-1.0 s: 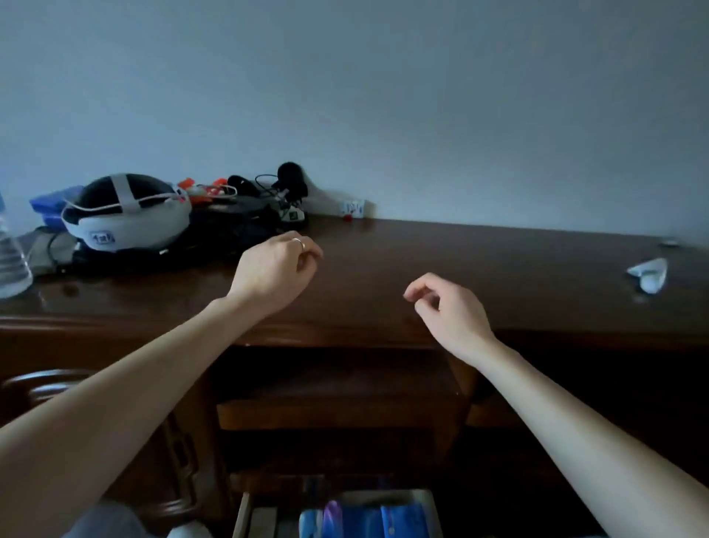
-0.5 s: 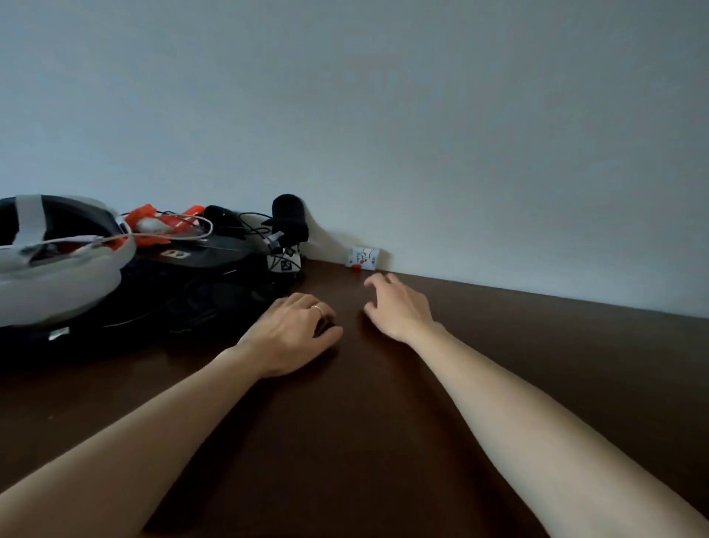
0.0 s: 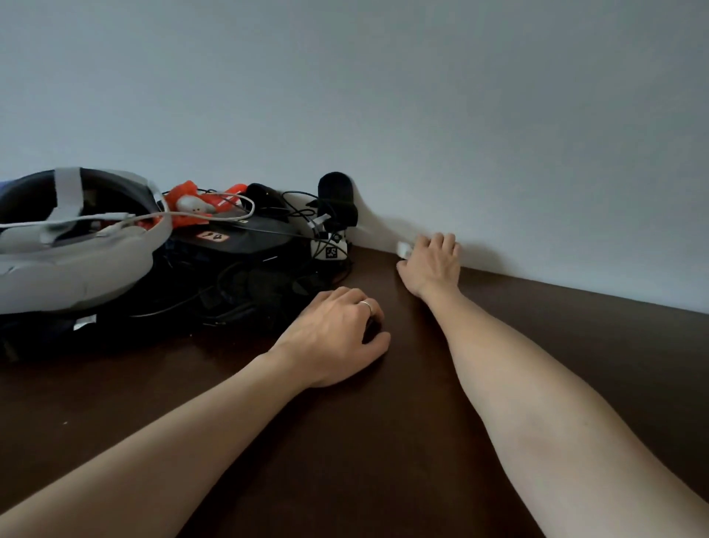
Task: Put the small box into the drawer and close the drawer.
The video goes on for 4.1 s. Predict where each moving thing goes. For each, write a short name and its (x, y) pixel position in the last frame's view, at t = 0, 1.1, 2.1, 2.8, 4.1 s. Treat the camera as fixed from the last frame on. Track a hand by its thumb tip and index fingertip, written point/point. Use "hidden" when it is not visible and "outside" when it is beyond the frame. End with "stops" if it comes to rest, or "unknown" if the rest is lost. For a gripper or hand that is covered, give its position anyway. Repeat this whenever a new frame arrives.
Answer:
small white printed box: (408, 251) outside outside outside outside
left hand: (392, 329)/(383, 313) outside outside outside outside
right hand: (406, 260)/(424, 246) outside outside outside outside

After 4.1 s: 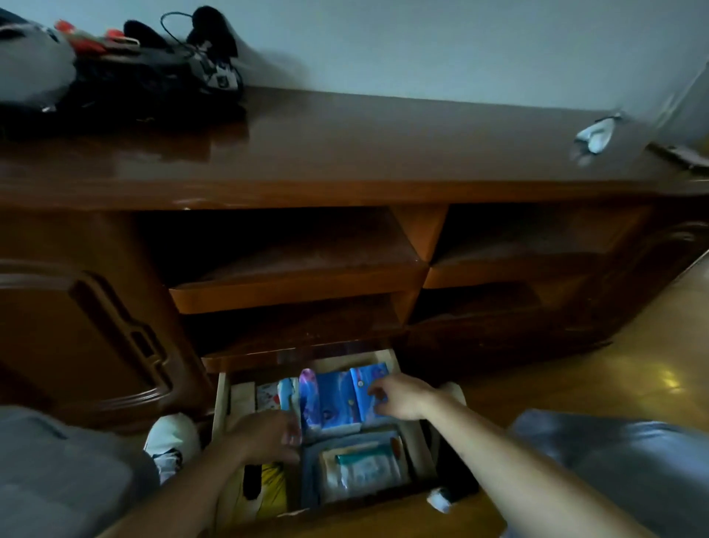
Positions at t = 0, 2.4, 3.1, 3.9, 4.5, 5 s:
wooden drawer: (318, 438) (318, 438) (317, 435) (310, 374) (307, 369) (309, 363)
left hand: (301, 459)/(300, 436) (257, 399)/(255, 378) (266, 529)/(263, 518) (262, 389)/(265, 341) (252, 374)/(263, 341) (255, 377)/(254, 337)
right hand: (375, 408)/(370, 391) (375, 445)/(369, 433) (356, 506)/(360, 490) (349, 383)/(345, 334) (345, 368)/(341, 334) (363, 366)/(355, 326)

